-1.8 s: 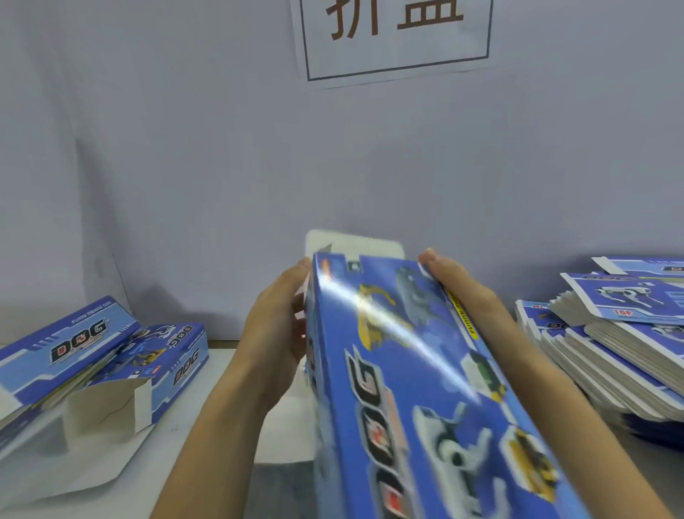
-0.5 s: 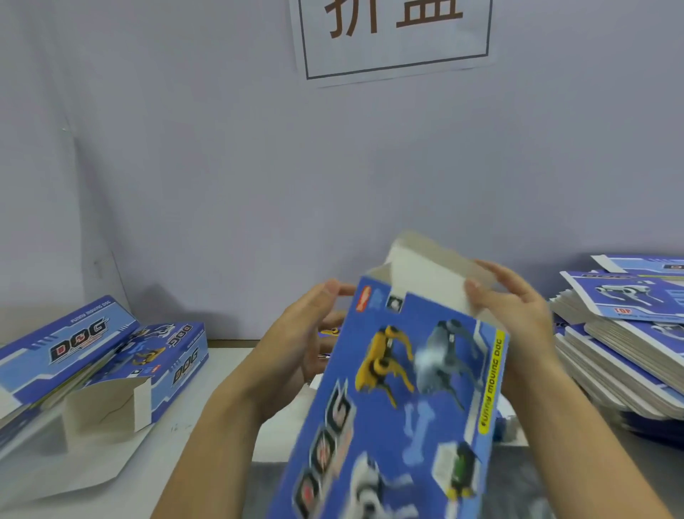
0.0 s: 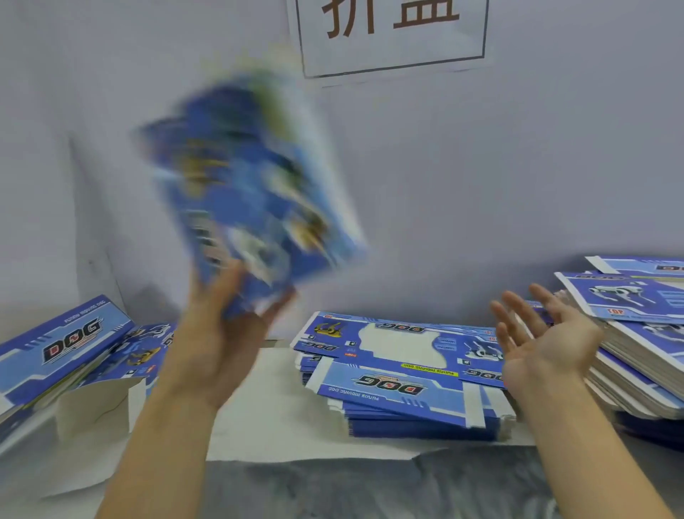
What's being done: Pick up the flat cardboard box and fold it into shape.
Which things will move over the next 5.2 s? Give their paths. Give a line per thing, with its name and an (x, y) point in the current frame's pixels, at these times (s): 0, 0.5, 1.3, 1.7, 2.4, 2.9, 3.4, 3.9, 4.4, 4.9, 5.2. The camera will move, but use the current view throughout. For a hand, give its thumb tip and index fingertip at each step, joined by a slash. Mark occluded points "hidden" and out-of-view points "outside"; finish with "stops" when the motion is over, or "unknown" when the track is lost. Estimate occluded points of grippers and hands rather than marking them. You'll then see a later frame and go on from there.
blue robot dog cardboard box: (406, 364) (410, 361) (368, 268) (341, 227) (453, 179) (378, 245) (327, 293) (308, 265) (331, 293) (332, 337) (331, 342)
blue robot dog cardboard box: hidden hidden (365, 287) (331, 288) (322, 336) (498, 378) stops
left hand: (257, 283)/(250, 232) (353, 337)/(350, 326) (280, 271)/(232, 270) (302, 289)/(269, 299) (276, 320)/(256, 326) (281, 316)/(307, 362) (258, 256)/(265, 252) (269, 240)/(278, 262) (299, 256)/(267, 221) (339, 258)/(334, 217) (329, 276)/(310, 215)
right hand: (546, 302)/(526, 281) (404, 428)/(403, 357) (415, 269)/(446, 303) (391, 274)/(396, 298) (531, 184)/(536, 252) (456, 220)/(456, 271) (421, 251)/(416, 237) (363, 270)/(404, 214) (367, 280)/(374, 305) (333, 282)/(319, 262) (345, 297)/(317, 284)

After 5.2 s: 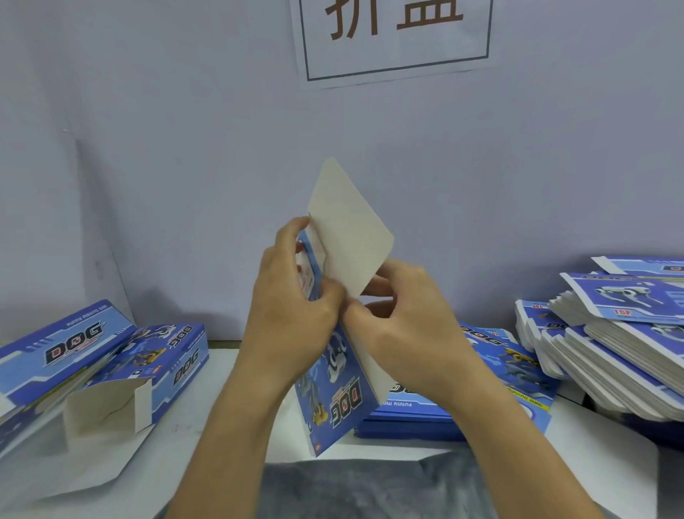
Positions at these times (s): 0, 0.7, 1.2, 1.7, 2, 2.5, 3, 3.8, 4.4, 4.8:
blue robot dog cardboard box: (337, 342) (303, 322) (312, 305) (358, 300) (366, 306) (375, 319) (362, 345) (376, 355) (379, 371) (387, 381)
left hand: (334, 277)/(315, 216) (255, 261)/(225, 249) (222, 227)/(223, 247) (385, 279)/(311, 179) (368, 285)/(355, 241) (351, 229)/(336, 222) (321, 231)/(273, 218) (347, 252)/(331, 240) (301, 250)/(310, 287) (308, 256)/(328, 273)
right hand: (350, 298)/(322, 285) (335, 275)/(333, 244) (353, 280)/(363, 232) (419, 239)/(401, 232) (412, 228)/(438, 172) (408, 224)/(423, 190) (367, 271)/(362, 249) (392, 263)/(402, 231) (410, 234)/(371, 269) (420, 254)/(417, 296)

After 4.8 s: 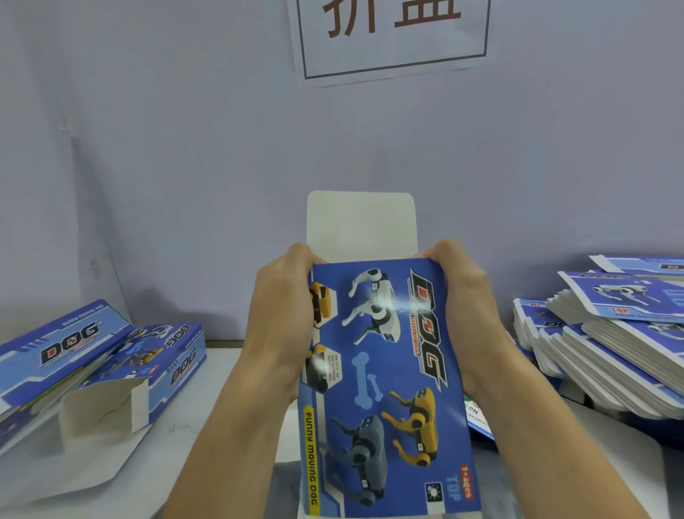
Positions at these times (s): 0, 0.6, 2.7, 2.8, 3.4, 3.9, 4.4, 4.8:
blue robot dog cardboard box: (385, 380) (376, 379) (423, 433) (422, 433) (419, 416) (391, 363) (360, 320) (363, 352)
left hand: (305, 255)/(326, 272) (316, 252)/(333, 230) (341, 314)/(350, 315) (343, 315)/(350, 308) (342, 283)/(345, 280) (322, 245)/(323, 263) (322, 221)/(316, 218) (318, 213)/(308, 262)
right hand: (417, 253)/(415, 295) (414, 248)/(396, 284) (397, 310)/(387, 308) unknown

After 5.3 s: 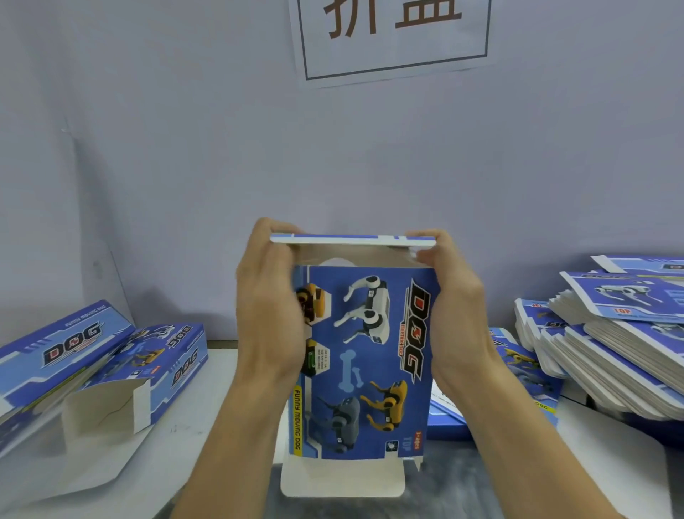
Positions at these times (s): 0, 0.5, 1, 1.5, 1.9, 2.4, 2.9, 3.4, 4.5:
blue robot dog cardboard box: (361, 353) (354, 351) (356, 356) (357, 360) (364, 361) (364, 360) (344, 351) (294, 262) (365, 370)
left hand: (288, 242)/(305, 252) (319, 235)/(314, 237) (324, 230)/(324, 241) (326, 242)/(339, 250) (336, 245)/(354, 257) (358, 270)/(360, 266) (336, 267)/(330, 246) (201, 227)/(185, 235) (338, 274)/(314, 263)
right hand: (418, 249)/(387, 257) (397, 239)/(382, 248) (399, 237)/(389, 246) (415, 266)/(388, 268) (415, 265)/(393, 268) (403, 253)/(396, 253) (395, 247)/(391, 226) (334, 297)/(341, 357) (382, 284)/(399, 242)

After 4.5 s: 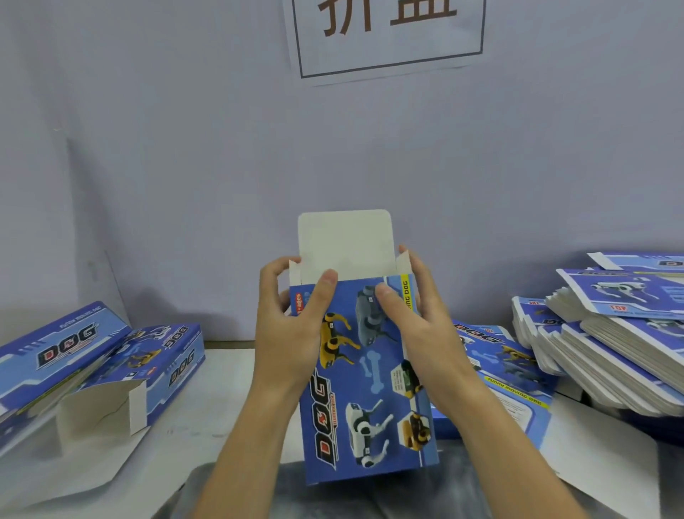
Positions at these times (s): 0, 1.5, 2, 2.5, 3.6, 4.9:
blue robot dog cardboard box: (361, 369) (371, 378) (372, 418) (376, 424) (31, 171) hidden
blue robot dog cardboard box: (500, 382) (500, 382) (500, 382) (500, 382) (500, 382) (346, 277)
left hand: (333, 273)/(310, 262) (299, 255)/(336, 269) (321, 316)/(327, 305) (350, 322)/(346, 293) (218, 263)/(216, 264) (268, 269)/(261, 269)
right hand: (378, 283)/(395, 240) (399, 264)/(413, 245) (397, 289)/(371, 305) (394, 307)/(382, 292) (476, 314)/(469, 293) (420, 257)/(404, 247)

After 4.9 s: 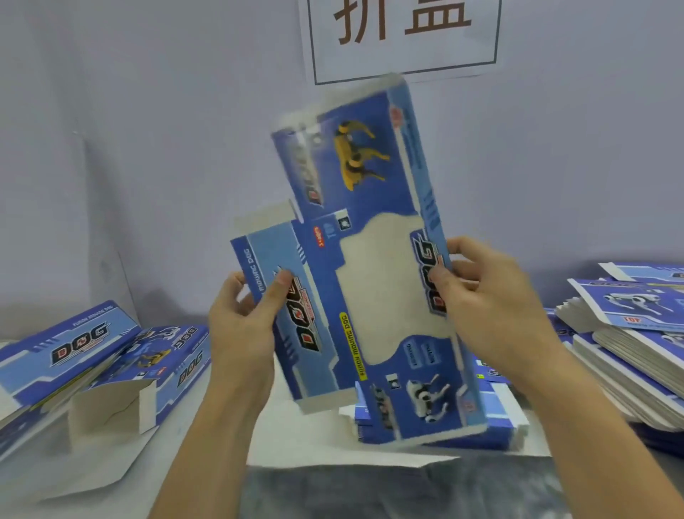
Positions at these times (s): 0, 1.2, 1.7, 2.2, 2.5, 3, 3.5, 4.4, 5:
blue robot dog cardboard box: (363, 284) (366, 358) (334, 343) (337, 350) (341, 344) (338, 324) (357, 303) (355, 287) (362, 347)
left hand: (281, 273)/(274, 272) (418, 384)/(396, 339) (368, 322)/(338, 277) (338, 321)/(313, 249) (369, 327)/(340, 260) (398, 345)/(339, 247) (356, 253)/(272, 194) (348, 234)/(314, 293) (330, 267)/(312, 258)
right hand: (433, 265)/(417, 253) (408, 326)/(396, 322) (373, 319)/(375, 306) (392, 329)/(370, 326) (409, 328)/(390, 323) (415, 296)/(398, 294) (367, 282)/(361, 259) (377, 277)/(395, 234) (367, 326)/(374, 282)

